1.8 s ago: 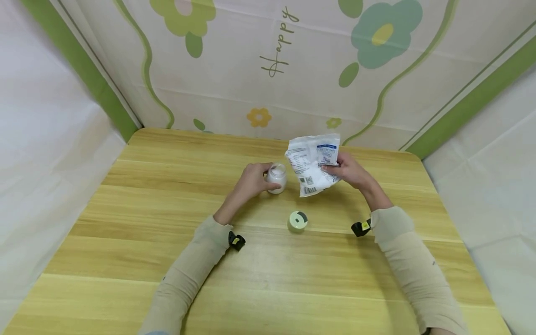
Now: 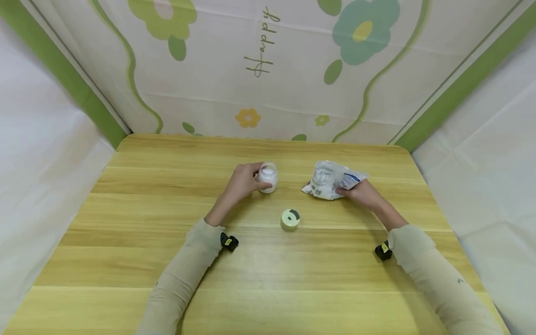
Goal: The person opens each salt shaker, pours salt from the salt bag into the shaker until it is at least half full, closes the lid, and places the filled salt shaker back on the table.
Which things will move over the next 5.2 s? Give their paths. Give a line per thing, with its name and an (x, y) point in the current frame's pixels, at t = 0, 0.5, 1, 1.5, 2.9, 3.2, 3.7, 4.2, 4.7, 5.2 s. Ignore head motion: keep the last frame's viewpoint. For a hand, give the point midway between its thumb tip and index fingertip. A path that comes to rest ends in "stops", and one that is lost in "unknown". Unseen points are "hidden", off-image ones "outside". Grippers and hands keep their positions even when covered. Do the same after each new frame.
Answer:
pale green salt shaker lid: (290, 220) (290, 220) (290, 220) (290, 220) (290, 220) (290, 220) (289, 220) (287, 204) (285, 179) (280, 167)
right hand: (337, 182) (336, 184) (341, 186) (352, 187) (295, 210) (287, 219) (285, 224) (284, 205) (283, 179) (277, 167)

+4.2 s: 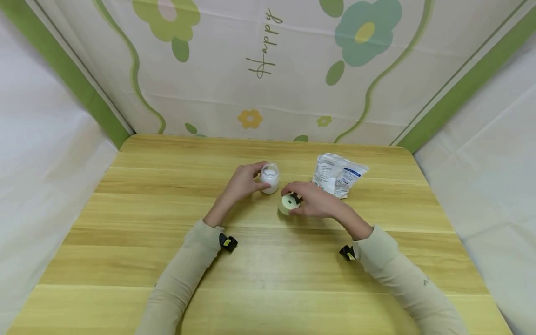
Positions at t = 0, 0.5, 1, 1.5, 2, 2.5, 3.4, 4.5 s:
pale green salt shaker lid: (289, 204) (287, 179) (282, 167) (279, 165) (274, 165) (271, 166) stops
right hand: (286, 205) (285, 180) (279, 167) (277, 163) (273, 163) (270, 165) (271, 169) (268, 170)

